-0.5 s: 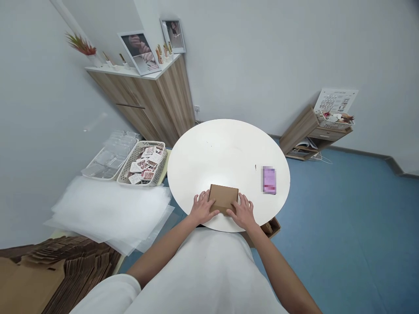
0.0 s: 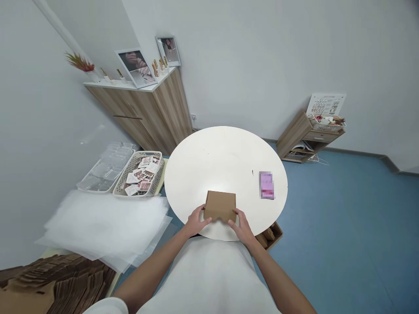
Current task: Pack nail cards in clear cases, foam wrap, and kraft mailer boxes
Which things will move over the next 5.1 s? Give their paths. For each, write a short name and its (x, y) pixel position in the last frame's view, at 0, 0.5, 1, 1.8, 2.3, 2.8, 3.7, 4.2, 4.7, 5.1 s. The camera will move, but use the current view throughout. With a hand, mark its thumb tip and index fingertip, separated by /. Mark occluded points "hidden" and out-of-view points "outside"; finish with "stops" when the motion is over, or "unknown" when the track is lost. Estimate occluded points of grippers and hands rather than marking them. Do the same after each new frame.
brown kraft mailer box: (220, 207) (220, 204) (221, 204) (221, 205) (215, 206) (214, 210) (217, 217) (276, 245) (299, 238) (288, 241)
left hand: (209, 218)/(206, 205) (208, 203)/(208, 195) (207, 202)/(209, 193) (207, 203)/(204, 196) (201, 215)/(200, 207) (203, 217)/(198, 204) (205, 214)/(205, 207) (267, 244)/(266, 232) (294, 239)/(288, 227) (275, 244)/(270, 234)
right hand: (230, 221)/(233, 209) (237, 202)/(233, 199) (236, 201)/(233, 199) (236, 208)/(238, 198) (223, 223)/(228, 209) (218, 225)/(226, 215) (226, 230)/(231, 221) (287, 264)/(293, 256) (308, 262)/(314, 256) (303, 265)/(304, 259)

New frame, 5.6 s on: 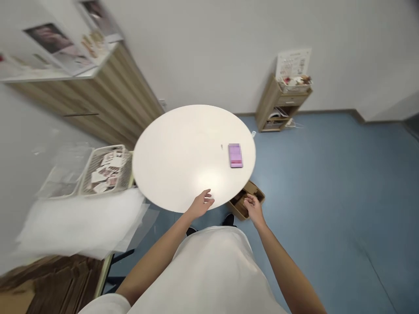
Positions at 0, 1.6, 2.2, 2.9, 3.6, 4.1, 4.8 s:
white card with pink press-on nails: hidden hidden (103, 166) (56, 203) (83, 222) (127, 201) (173, 177)
left hand: (214, 200)/(212, 191) (109, 179)/(111, 177) (115, 173)/(112, 168) (66, 208)/(71, 203) (88, 222)/(98, 216) (134, 204)/(138, 199) (174, 180)/(179, 179)
right hand: (246, 201)/(248, 195) (122, 170)/(121, 166) (118, 168)/(119, 164) (74, 202)/(86, 198) (110, 210)/(114, 203) (144, 193)/(149, 188) (185, 181)/(189, 178)

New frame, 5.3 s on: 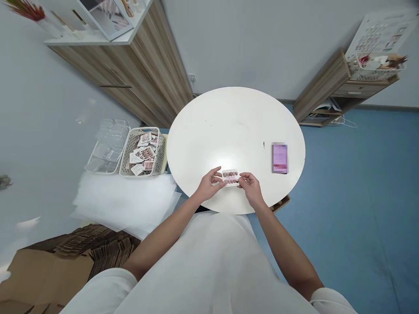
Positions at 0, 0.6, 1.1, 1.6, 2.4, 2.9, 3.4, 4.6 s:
white card with pink press-on nails: (230, 178) (220, 176) (188, 173) (183, 173) (178, 160) stops
left hand: (224, 182)/(222, 168) (214, 183)/(213, 168) (185, 180)/(185, 170) (180, 180)/(181, 170) (175, 171)/(175, 160) (175, 171)/(174, 160) (174, 188)/(172, 181) (104, 209)/(109, 199)
right hand: (239, 179)/(240, 176) (226, 180)/(229, 171) (191, 176)/(196, 168) (187, 177)/(193, 169) (183, 166)/(189, 161) (182, 166)/(188, 160) (190, 177)/(195, 168) (123, 193)/(128, 189)

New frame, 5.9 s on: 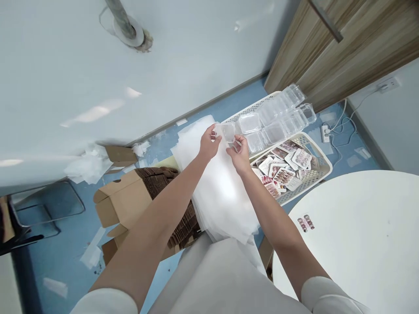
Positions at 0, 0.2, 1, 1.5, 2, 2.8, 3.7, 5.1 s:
clear hinged plastic case: (226, 135) (232, 150) outside outside outside outside outside outside
left hand: (221, 138)/(216, 124) (226, 153)/(224, 133) outside/(274, 278) outside outside outside outside outside/(326, 303)
right hand: (227, 148)/(235, 136) (235, 161)/(245, 150) outside outside outside outside outside outside

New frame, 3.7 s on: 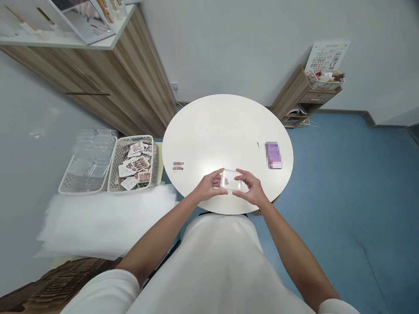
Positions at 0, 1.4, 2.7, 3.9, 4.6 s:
white card with pink press-on nails: (178, 166) (178, 166) (178, 166) (179, 167) (210, 175)
clear hinged plastic case: (232, 181) (229, 180) (231, 164) stops
left hand: (228, 194)/(226, 169) (226, 192)/(221, 182) (225, 185)/(218, 171) (176, 174)/(176, 163) (205, 183)/(205, 169)
right hand: (234, 194)/(235, 180) (238, 187)/(239, 179) (238, 177)/(242, 170) (185, 174)/(186, 162) (213, 182)/(215, 168)

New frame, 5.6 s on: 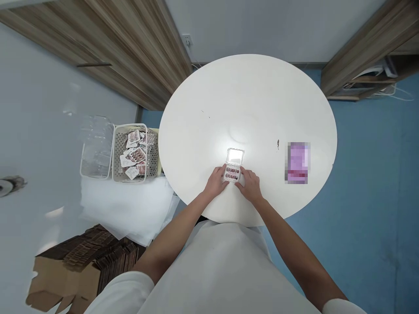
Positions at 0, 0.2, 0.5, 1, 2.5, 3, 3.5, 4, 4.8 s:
white card with pink press-on nails: (232, 174) (231, 174) (228, 180) (207, 212) (194, 229) (212, 222) (226, 212) (205, 195) (165, 160)
clear hinged plastic case: (233, 167) (232, 167) (229, 174) (212, 201) (199, 222) (214, 216) (227, 208) (208, 193) (170, 160)
left hand: (227, 182)/(225, 165) (225, 179)/(223, 168) (223, 182)/(224, 175) (201, 208)/(205, 196) (190, 230)/(195, 228) (207, 222)/(205, 227) (220, 214)/(220, 219) (203, 204)/(201, 190) (171, 168)/(168, 159)
right hand: (235, 183)/(239, 168) (237, 183)/(242, 167) (236, 184)/(238, 172) (224, 195)/(221, 188) (207, 231)/(216, 214) (225, 226)/(228, 211) (233, 214)/(234, 205) (214, 199)/(221, 188) (174, 171)/(181, 158)

